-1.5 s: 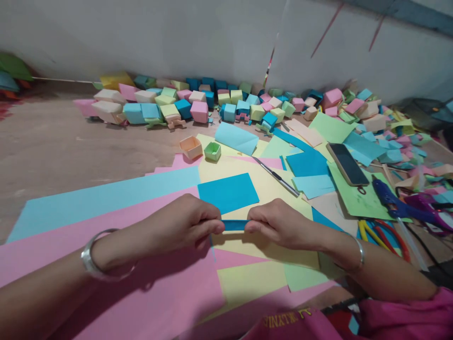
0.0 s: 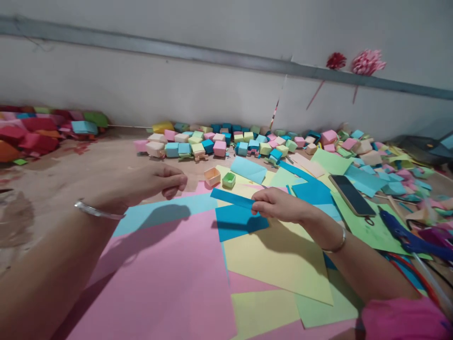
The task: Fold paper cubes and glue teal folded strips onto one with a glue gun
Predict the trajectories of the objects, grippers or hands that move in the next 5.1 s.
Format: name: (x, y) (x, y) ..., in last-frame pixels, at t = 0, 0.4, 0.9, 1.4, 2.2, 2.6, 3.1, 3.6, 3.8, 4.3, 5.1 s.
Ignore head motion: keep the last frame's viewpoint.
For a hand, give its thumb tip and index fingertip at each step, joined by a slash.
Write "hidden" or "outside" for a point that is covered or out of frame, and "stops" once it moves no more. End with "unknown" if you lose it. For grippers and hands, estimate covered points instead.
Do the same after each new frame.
narrow folded teal paper strip: (238, 200) (223, 197) (216, 192) (222, 198) (221, 199) (220, 196) (221, 194) (224, 195) (225, 193) (226, 194) (232, 185)
left hand: (192, 181)/(175, 195) (227, 189)/(219, 215) (220, 183)/(210, 207) (226, 192)/(226, 195) (230, 199)/(223, 206) (233, 203)/(226, 210) (232, 212)/(229, 220) (232, 214)/(227, 225) (232, 217)/(229, 224) (232, 218)/(229, 225) (232, 208)/(226, 209)
right hand: (252, 210)/(265, 213) (238, 214)/(242, 224) (236, 206)/(237, 210) (236, 216)/(240, 224) (237, 213)/(239, 221) (242, 208)/(231, 206) (236, 212)/(234, 215) (238, 214)/(238, 219) (239, 214)/(239, 217) (238, 215)/(239, 209) (236, 212)/(234, 212)

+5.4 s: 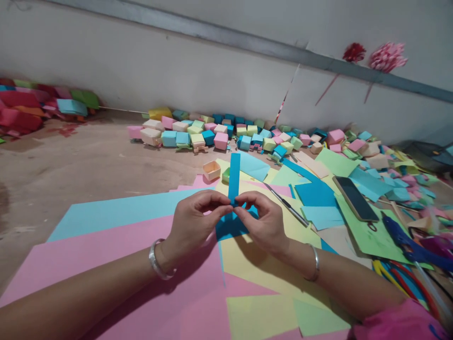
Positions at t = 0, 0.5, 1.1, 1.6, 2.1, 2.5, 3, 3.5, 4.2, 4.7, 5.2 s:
narrow folded teal paper strip: (234, 180) (235, 184) (235, 184) (233, 185) (239, 195) (233, 186) (233, 189) (234, 209) (231, 227) (231, 224) (228, 228)
left hand: (232, 206)/(228, 207) (230, 209)/(227, 205) (226, 205)/(230, 207) (228, 204)/(230, 209) (229, 212)/(232, 217) (239, 209)/(233, 212) (236, 212)/(232, 210) (239, 212)/(232, 211) (235, 212)/(234, 208) (232, 209)/(231, 204) (232, 212)/(235, 212)
right hand: (239, 210)/(236, 202) (239, 208)/(236, 204) (242, 206)/(235, 207) (242, 207)/(234, 208) (245, 215)/(239, 217) (240, 219)/(236, 220) (237, 212)/(241, 210) (239, 213)/(240, 209) (240, 210)/(237, 211) stops

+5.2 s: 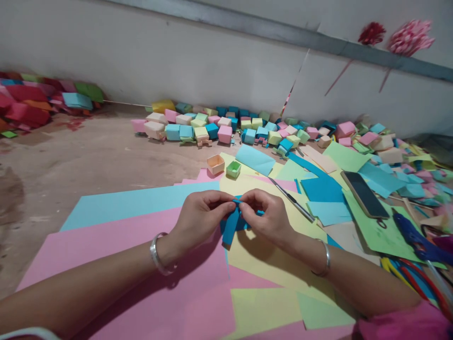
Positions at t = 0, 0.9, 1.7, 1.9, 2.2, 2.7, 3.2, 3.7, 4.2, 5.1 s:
narrow folded teal paper strip: (231, 222) (240, 216) (237, 196) (235, 196) (231, 197) (235, 190) (232, 189) (241, 194) (242, 205) (239, 209)
right hand: (243, 207)/(241, 207) (248, 199)/(239, 198) (245, 201)/(243, 202) (246, 198)/(244, 201) (243, 198)/(242, 200) (243, 201)/(245, 199) (243, 202)/(238, 199) (241, 203)/(242, 198) (244, 205)/(244, 201) (245, 205)/(243, 196)

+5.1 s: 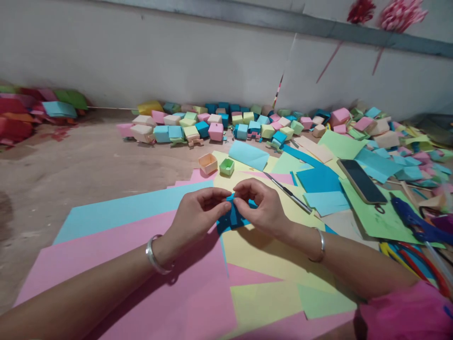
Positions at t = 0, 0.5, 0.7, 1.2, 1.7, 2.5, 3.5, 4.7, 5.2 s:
narrow folded teal paper strip: (232, 208) (234, 217) (232, 214) (232, 196) (229, 194) (232, 203) (230, 210) (230, 199) (231, 204)
left hand: (233, 205)/(232, 198) (235, 206)/(231, 212) (233, 202)/(225, 207) (234, 199)/(232, 204) (231, 204)/(227, 210) (231, 203)/(228, 200) (234, 203)/(227, 204) stops
right hand: (238, 203)/(235, 194) (241, 207)/(234, 213) (239, 204)/(228, 209) (238, 199)/(239, 196) (235, 203)/(236, 194) (234, 205)/(234, 200) (239, 205)/(230, 210) (232, 203)/(235, 203) (235, 206)/(235, 201)

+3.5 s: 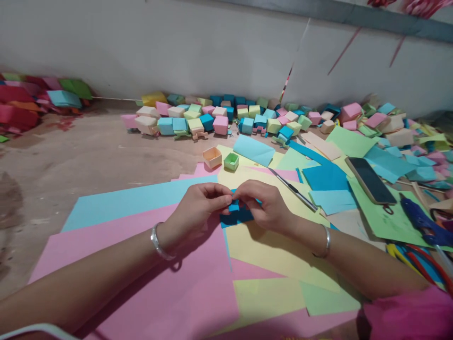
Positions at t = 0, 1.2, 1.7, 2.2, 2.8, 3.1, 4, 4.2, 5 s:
narrow folded teal paper strip: (234, 205) (234, 194) (235, 199) (235, 200) (235, 217) (236, 246) (207, 177) stops
left hand: (238, 198)/(232, 198) (238, 201)/(232, 197) (237, 204)/(232, 199) (239, 196)/(229, 192) (238, 224)/(234, 227) (241, 250)/(228, 266) (178, 146)/(181, 167) (182, 149)/(183, 166) (202, 165)/(193, 178)
right hand: (243, 200)/(234, 205) (236, 198)/(239, 198) (239, 201)/(239, 196) (240, 201)/(235, 198) (241, 217)/(255, 227) (235, 244)/(252, 257) (244, 184)/(245, 185) (237, 198)/(244, 189) (239, 193)/(243, 187)

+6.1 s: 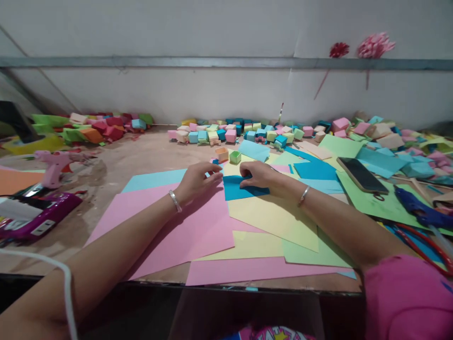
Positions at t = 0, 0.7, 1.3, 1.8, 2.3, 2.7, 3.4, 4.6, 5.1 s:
teal paper rectangle: (246, 187) (246, 199) (252, 211) stops
left hand: (222, 177)/(223, 173) (233, 192)/(232, 189) (231, 198)/(233, 203) (227, 201)/(235, 207) (228, 200)/(234, 208) (229, 200)/(234, 209) (227, 202)/(234, 209) (224, 205)/(233, 210) (231, 208)/(237, 214)
right hand: (240, 187)/(243, 179) (261, 194)/(263, 192) (270, 197)/(266, 201) (267, 197)/(263, 204) (266, 199)/(262, 205) (267, 198)/(262, 205) (270, 199)/(267, 206) (268, 200)/(267, 209) (272, 202)/(271, 212)

